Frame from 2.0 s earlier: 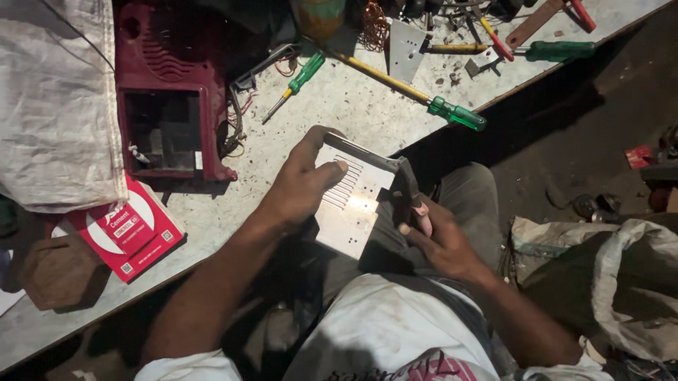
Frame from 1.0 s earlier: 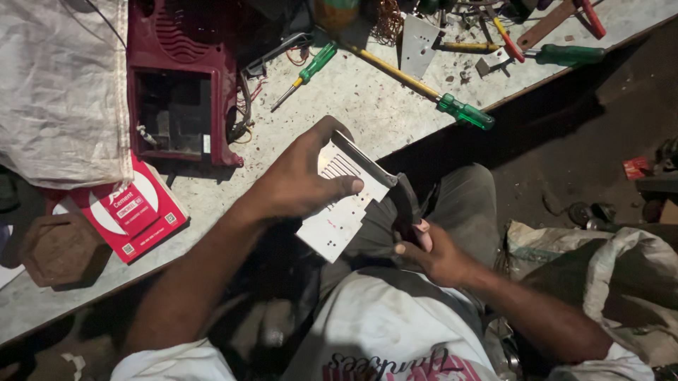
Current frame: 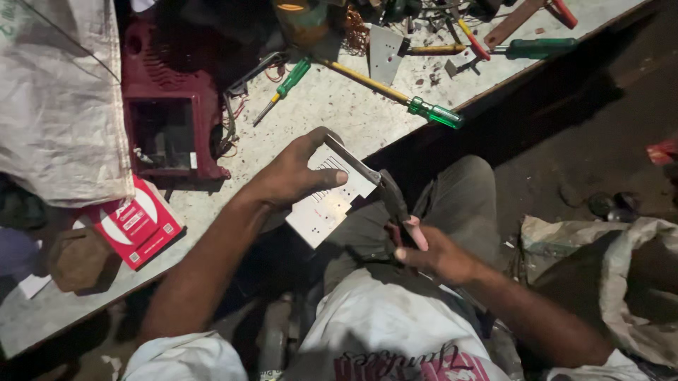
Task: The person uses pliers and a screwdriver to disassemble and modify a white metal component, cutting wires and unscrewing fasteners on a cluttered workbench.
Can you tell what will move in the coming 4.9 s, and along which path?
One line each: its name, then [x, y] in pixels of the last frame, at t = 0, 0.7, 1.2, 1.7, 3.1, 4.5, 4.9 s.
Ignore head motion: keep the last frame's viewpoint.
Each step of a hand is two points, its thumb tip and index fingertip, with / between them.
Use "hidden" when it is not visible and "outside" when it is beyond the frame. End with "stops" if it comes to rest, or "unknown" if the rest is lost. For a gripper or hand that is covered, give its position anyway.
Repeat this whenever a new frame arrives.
white slotted metal plate: [332, 193] [336, 159] [333, 144] [340, 140] stops
pliers with pink-red handles: [404, 219] [413, 203] [410, 211] [416, 214] [426, 217] [434, 174] [403, 34]
small green-handled screwdriver: [283, 90] [283, 90] [283, 90] [289, 83] [296, 74] [303, 69] [311, 69]
left hand: [345, 181]/[343, 150] [324, 143]/[300, 126] [302, 127]/[287, 111] [291, 95]/[281, 73] [309, 88]/[299, 70] [307, 84]/[301, 63] [314, 82]/[314, 77]
right hand: [399, 254]/[394, 245] [411, 233]/[402, 223] [410, 241]/[400, 229] [415, 242]/[407, 236] [420, 240]/[410, 226] [438, 204]/[425, 171] [421, 77]/[413, 31]

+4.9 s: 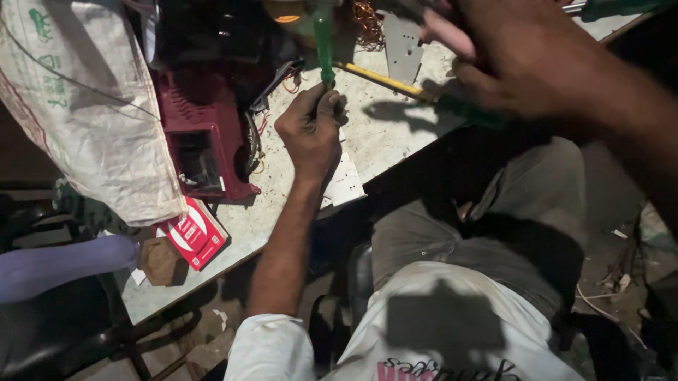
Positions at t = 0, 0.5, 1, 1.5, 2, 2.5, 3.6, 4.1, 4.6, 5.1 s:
pliers with pink-red handles: [432, 19] [427, 52] [446, 33] [393, 47] [420, 17] [382, 44] [417, 48] [413, 40] [419, 40] [413, 40]
small green-handled screwdriver: [328, 78] [344, 99] [346, 99] [346, 92] [342, 91] [338, 96] [326, 90] [329, 92] [334, 97] [327, 96]
left hand: [332, 92]/[334, 84] [342, 114]/[345, 106] [345, 113]/[348, 105] [347, 106]/[349, 102] [345, 106]/[350, 103] [342, 110]/[347, 107] [335, 100]/[335, 97] [334, 105]/[338, 102] [341, 107]/[344, 105] [334, 105]/[339, 104]
right hand: [459, 72]/[447, 11] [447, 105]/[445, 37] [448, 79]/[453, 19] [425, 68]/[416, 32] [433, 43]/[437, 33] [419, 77]/[403, 26] [426, 98]/[415, 41] [434, 86]/[433, 50] [414, 61]/[395, 41] [427, 58]/[427, 53]

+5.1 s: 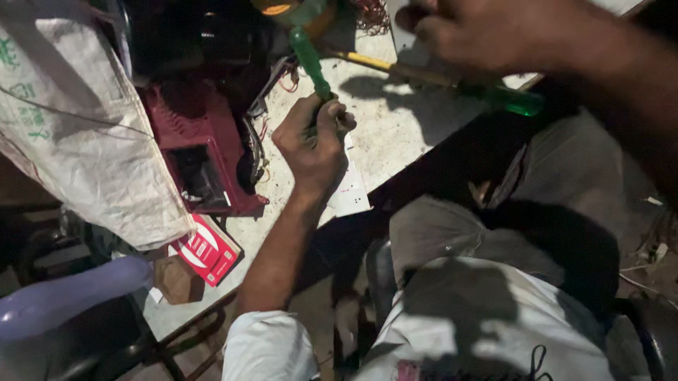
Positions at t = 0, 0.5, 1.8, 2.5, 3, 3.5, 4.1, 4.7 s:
pliers with pink-red handles: [414, 12] [407, 12] outside [374, 24] outside outside hidden hidden
right hand: [433, 31]/[432, 24] [420, 55]/[422, 29] [426, 26]/[432, 15] [434, 42]/[420, 10] [413, 32]/[428, 20] [416, 35]/[400, 8] [416, 39]/[415, 27] [425, 41]/[429, 31]

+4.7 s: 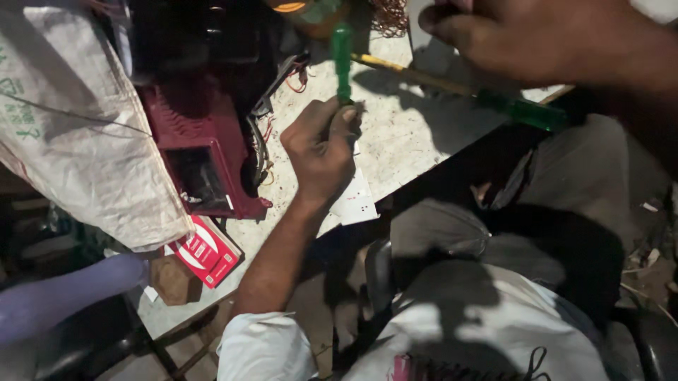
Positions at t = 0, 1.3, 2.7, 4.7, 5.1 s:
pliers with pink-red handles: hidden [421, 223] [397, 219] hidden [420, 68]
small green-handled screwdriver: [344, 93] [408, 104] [346, 114] [380, 115] [392, 113]
left hand: [346, 110]/[351, 102] [396, 117]/[397, 114] [353, 119]/[355, 114] [377, 130]/[388, 119] [372, 134]/[382, 125]
right hand: [444, 41]/[448, 30] [429, 245]/[425, 219] [405, 241]/[401, 218] unknown

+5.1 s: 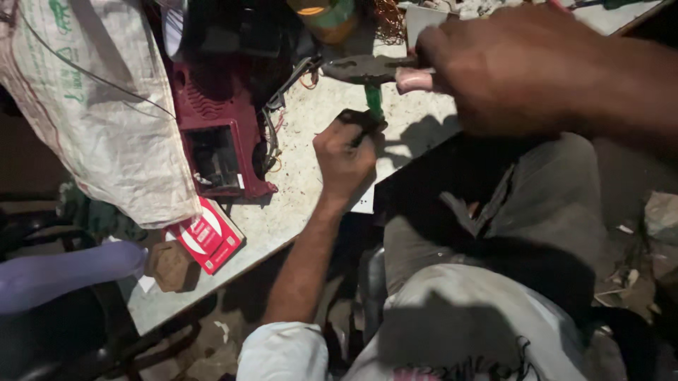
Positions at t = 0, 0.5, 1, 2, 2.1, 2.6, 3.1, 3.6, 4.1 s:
white slotted metal plate: [364, 200] [364, 200] [364, 200] [365, 222] [367, 227] [374, 233] [375, 230] [352, 233] [339, 209]
pliers with pink-red handles: [398, 74] [458, 101] [474, 216] [457, 226] [458, 226] [458, 225] [461, 218] [378, 128] [363, 115]
small green-handled screwdriver: [376, 110] [337, 104] [338, 88] stops
left hand: [360, 133]/[369, 125] [345, 112]/[350, 110] [327, 104]/[326, 92] [364, 178]/[363, 166] [366, 182]/[365, 171] [370, 187]/[369, 177] [366, 187]/[366, 175] [333, 188]/[332, 174] [327, 164]/[325, 158]
right hand: [466, 89]/[447, 40] [464, 150]/[457, 106] [472, 246]/[474, 216] [463, 265]/[449, 240] [463, 264]/[451, 240] [462, 265]/[450, 243] [460, 255]/[452, 230] [409, 124]/[407, 101] [381, 76]/[364, 48]

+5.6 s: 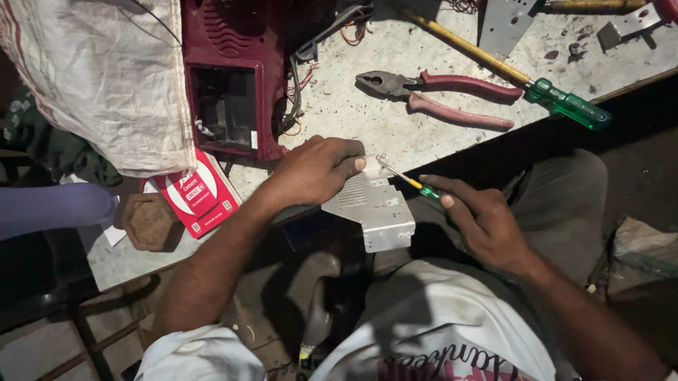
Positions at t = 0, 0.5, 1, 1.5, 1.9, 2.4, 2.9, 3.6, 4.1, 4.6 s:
left hand: [363, 163]/[363, 158] [364, 166]/[362, 163] [364, 167]/[364, 161] [363, 166]/[355, 172] [363, 165]/[357, 169] [364, 161]/[357, 167] [368, 161]/[355, 169] [369, 165]/[349, 176] [368, 163]/[352, 170] [371, 158]/[354, 167]
right hand: [446, 196]/[426, 177] [437, 198]/[422, 183] [422, 197]/[407, 177] [421, 201]/[421, 189] [418, 201]/[420, 189] [437, 199]/[435, 177] [426, 192]/[410, 174] [425, 191]/[410, 172] [426, 191]/[442, 182] [423, 191]/[443, 187]

